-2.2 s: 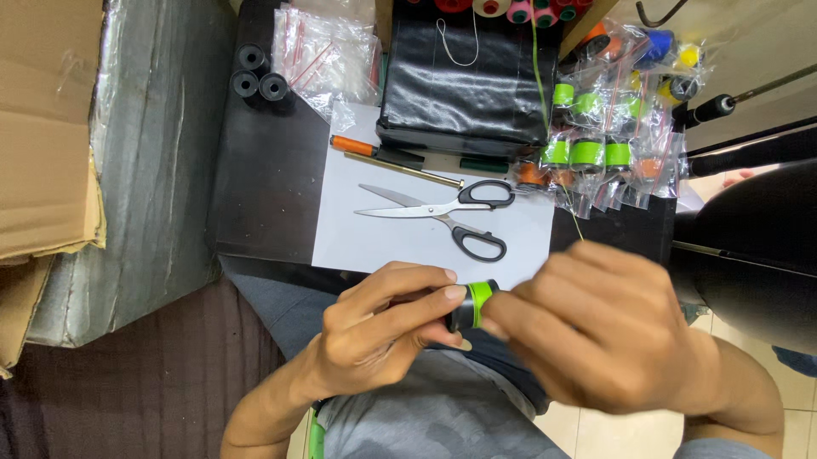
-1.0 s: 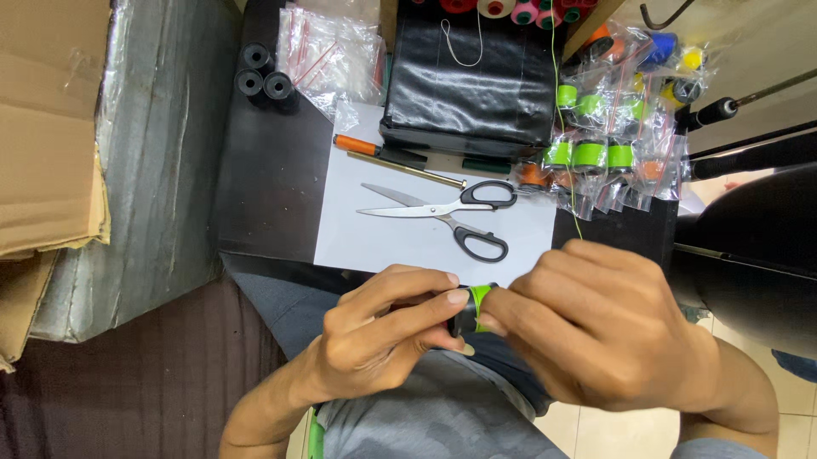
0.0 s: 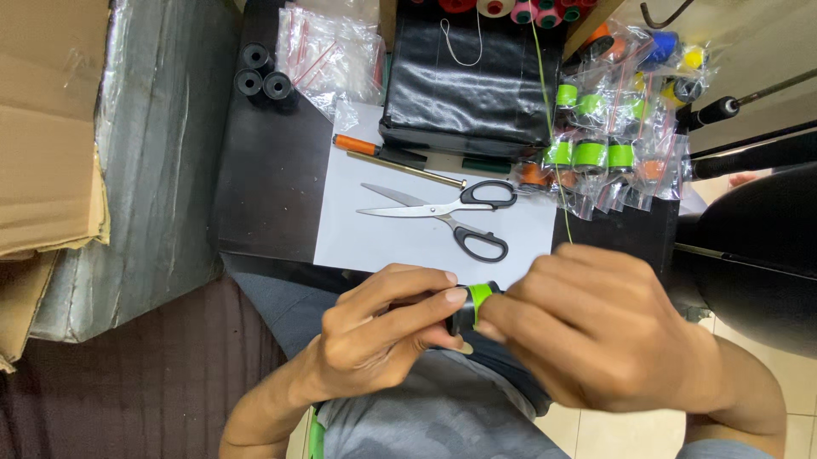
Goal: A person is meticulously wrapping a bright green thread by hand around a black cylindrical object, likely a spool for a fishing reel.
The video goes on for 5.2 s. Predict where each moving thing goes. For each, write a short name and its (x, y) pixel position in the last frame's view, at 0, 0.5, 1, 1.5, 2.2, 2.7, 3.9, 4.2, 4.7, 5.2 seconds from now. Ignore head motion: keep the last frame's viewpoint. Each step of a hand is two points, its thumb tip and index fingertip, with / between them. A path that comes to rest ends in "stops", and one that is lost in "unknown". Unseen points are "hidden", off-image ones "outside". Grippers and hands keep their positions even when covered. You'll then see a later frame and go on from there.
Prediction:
black spool wound with green thread: (474, 307) (480, 312) (481, 311) (469, 298) (474, 307) (480, 314) (483, 315) (484, 318) (461, 281) (476, 302)
bright green thread strand: (559, 185) (535, 138) (529, 136) (508, 152) (569, 180) (556, 160) (540, 140) (539, 142) (534, 154) (587, 179)
left hand: (461, 326)/(454, 295) (458, 332)/(456, 300) (462, 331)/(457, 301) (445, 322)/(442, 286) (460, 327)/(455, 296) (462, 332)/(457, 305) (463, 333)/(459, 306) (465, 332)/(459, 310) (443, 307)/(433, 266) (453, 319)/(452, 290)
right hand: (483, 325)/(496, 315) (486, 279)/(490, 274) (485, 263)/(485, 265) (475, 285)/(452, 277) (490, 319)/(497, 306) (485, 286)/(489, 281) (485, 268)/(486, 269) (484, 269)/(484, 270) (468, 301)/(474, 307) (487, 326)/(502, 317)

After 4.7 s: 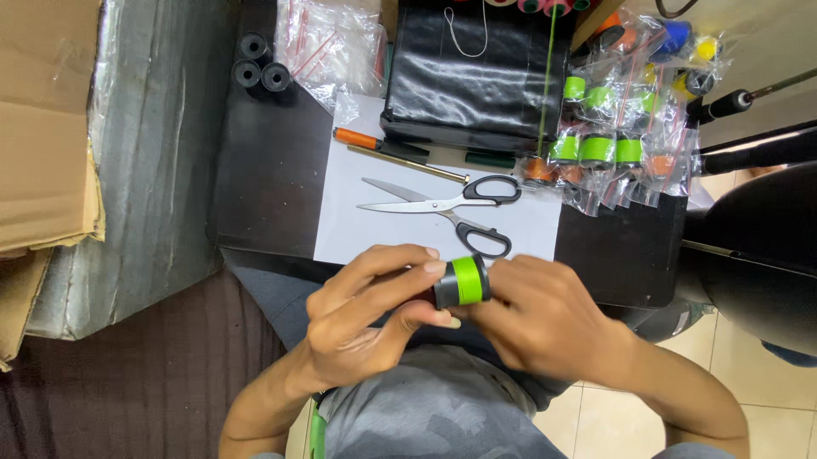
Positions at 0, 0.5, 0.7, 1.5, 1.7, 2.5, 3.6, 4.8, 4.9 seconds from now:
black spool wound with green thread: (462, 282) (477, 303) (475, 306) (467, 289) (469, 297) (463, 309) (478, 317) (471, 301) (471, 301)
bright green thread strand: (539, 150) (594, 178) (582, 164) (559, 183) (579, 184) (512, 148) (541, 139) (560, 158) (578, 161)
left hand: (444, 308)/(433, 267) (454, 320)/(453, 291) (458, 326)/(456, 293) (448, 318)/(441, 272) (452, 323)/(446, 282) (442, 337)/(436, 289) (459, 342)/(456, 300) (455, 325)/(452, 284) (459, 324)/(453, 283)
right hand: (470, 301)/(476, 306) (488, 330)/(504, 320) (494, 306)/(502, 298) (476, 341)/(481, 332) (489, 346)/(490, 329) (472, 284)/(449, 275) (496, 283)/(498, 281) (494, 302)/(495, 297) (490, 299)/(495, 297)

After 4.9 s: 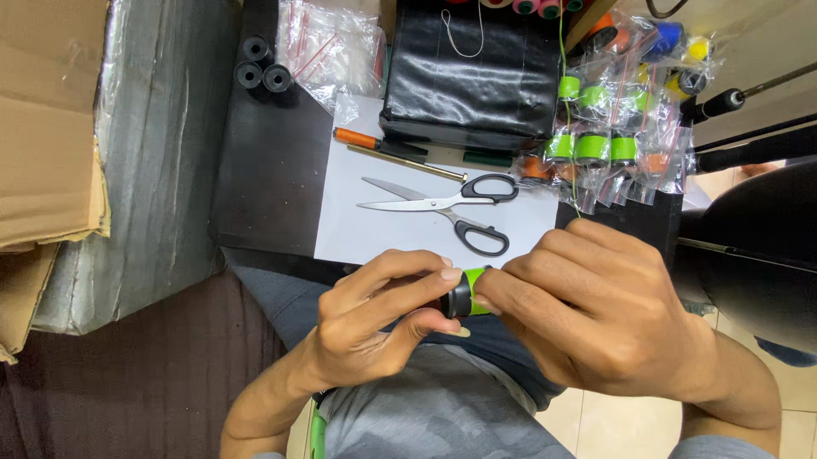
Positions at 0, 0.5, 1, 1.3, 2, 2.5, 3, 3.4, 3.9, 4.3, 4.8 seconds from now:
black spool wound with green thread: (468, 293) (477, 303) (468, 296) (462, 280) (456, 276) (466, 292) (470, 302) (474, 309) (457, 286) (463, 288) (466, 290)
bright green thread strand: (572, 153) (554, 133) (520, 136) (542, 158) (566, 184) (544, 178) (538, 152) (521, 137) (515, 151) (565, 178) (564, 172)
left hand: (457, 316)/(451, 275) (457, 325)/(457, 289) (453, 322)/(444, 284) (444, 309)/(438, 268) (436, 304)/(430, 258) (449, 317)/(444, 273) (457, 324)/(451, 284) (455, 329)/(452, 291) (445, 312)/(432, 270) (443, 315)/(438, 274) (448, 318)/(442, 272)
right hand: (487, 289)/(492, 288) (488, 279)/(489, 269) (469, 268)/(448, 266) (459, 335)/(466, 323) (488, 350)/(492, 340) (488, 322)/(489, 304) (486, 294)/(493, 274) (482, 268)/(486, 264) (466, 295)/(490, 309) (484, 342)/(488, 336) (472, 330)/(490, 321)

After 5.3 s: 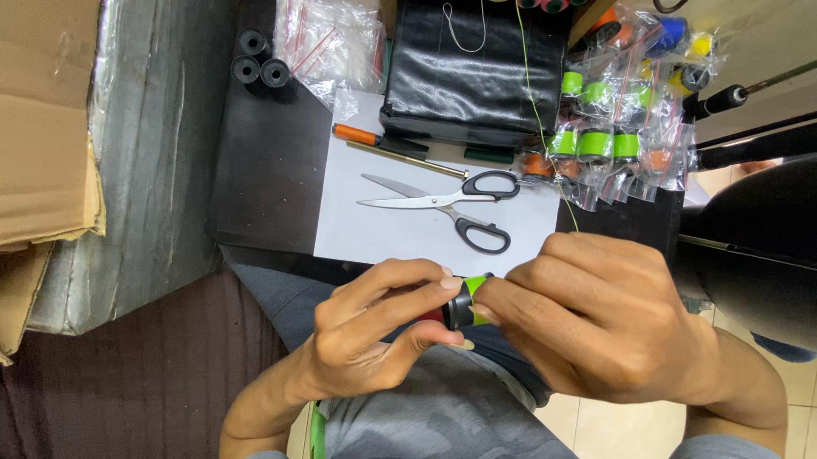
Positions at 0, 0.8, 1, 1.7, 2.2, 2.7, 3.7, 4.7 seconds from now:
black spool wound with green thread: (471, 302) (473, 302) (474, 305) (473, 308) (450, 265) (465, 291) (452, 262) (450, 264)
bright green thread strand: (546, 153) (550, 150) (550, 150) (535, 128) (545, 148) (588, 152) (574, 168) (527, 153)
left hand: (455, 330)/(451, 287) (455, 332)/(451, 291) (457, 332)/(453, 291) (454, 333)/(446, 294) (431, 294)/(418, 246) (450, 314)/(441, 270) (434, 284)/(425, 239) (432, 287)/(423, 240)
right hand: (488, 307)/(493, 296) (490, 292)/(493, 285) (487, 290)/(492, 281) (483, 252)/(471, 260) (452, 319)/(456, 303) (478, 310)/(493, 296) (474, 325)/(483, 311) (453, 330)/(453, 309)

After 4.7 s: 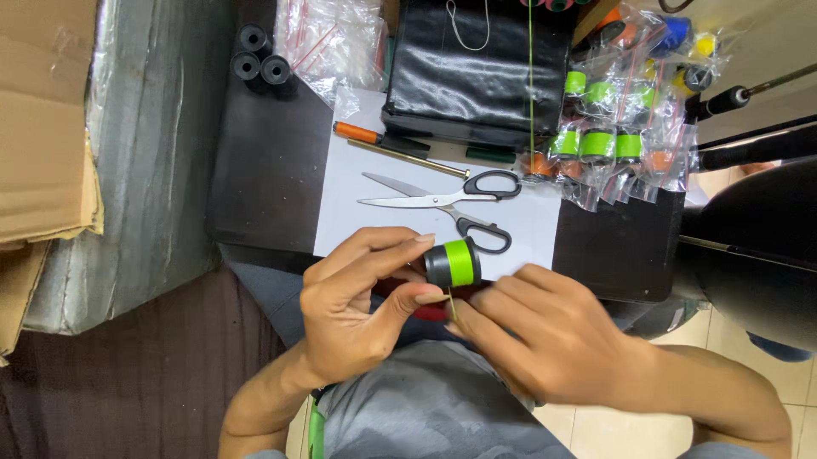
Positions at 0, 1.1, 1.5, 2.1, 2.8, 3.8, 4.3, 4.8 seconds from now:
black spool wound with green thread: (453, 264) (455, 262) (465, 283) (463, 282) (461, 274) (459, 272) (466, 285) (446, 247)
bright green thread strand: (531, 153) (540, 150) (577, 155) (520, 137) (582, 164) (546, 158) (513, 132) (530, 141)
left hand: (434, 287)/(425, 240) (438, 286)/(429, 239) (445, 304)/(442, 256) (444, 304)/(439, 259) (444, 293)/(436, 247) (442, 288)/(436, 247) (451, 299)/(444, 259) (424, 262)/(423, 230)
right hand: (455, 330)/(456, 309) (452, 330)/(459, 315) (484, 303)/(495, 292) (473, 264)/(448, 258) (475, 308)/(488, 299) (475, 303)/(492, 296) (481, 256)/(491, 263) (443, 291)/(459, 288)

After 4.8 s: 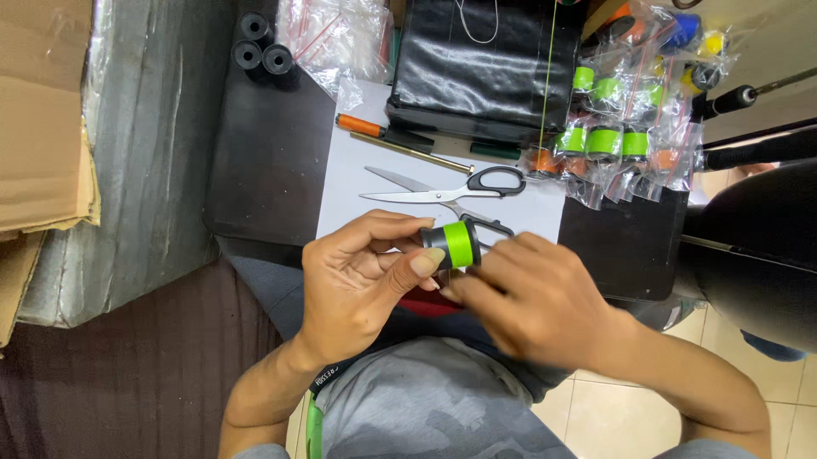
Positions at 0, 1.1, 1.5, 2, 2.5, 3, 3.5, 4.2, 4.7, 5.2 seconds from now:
black spool wound with green thread: (452, 245) (483, 296) (471, 287) (474, 276) (486, 304) (470, 269) (487, 300) (484, 284) (493, 311) (490, 271)
bright green thread strand: (540, 138) (589, 119) (525, 128) (590, 170) (552, 123) (564, 143) (597, 142) (568, 178) (549, 127) (578, 163)
left hand: (429, 259)/(429, 227) (461, 321)/(462, 269) (449, 313)/(443, 263) (453, 304)/(446, 256) (463, 318)/(465, 287) (449, 290)/(442, 249) (461, 309)/(466, 286) (465, 303)/(459, 266) (458, 306)/(468, 293) (473, 297)/(468, 252)
right hand: (448, 289)/(464, 286) (502, 250)/(504, 245) (485, 256)/(461, 257) (490, 334)/(497, 326) (501, 269)/(499, 262) (459, 325)/(467, 311) (515, 299)/(508, 294) (485, 351)/(491, 339) (498, 259)/(488, 262) (494, 333)/(499, 322)

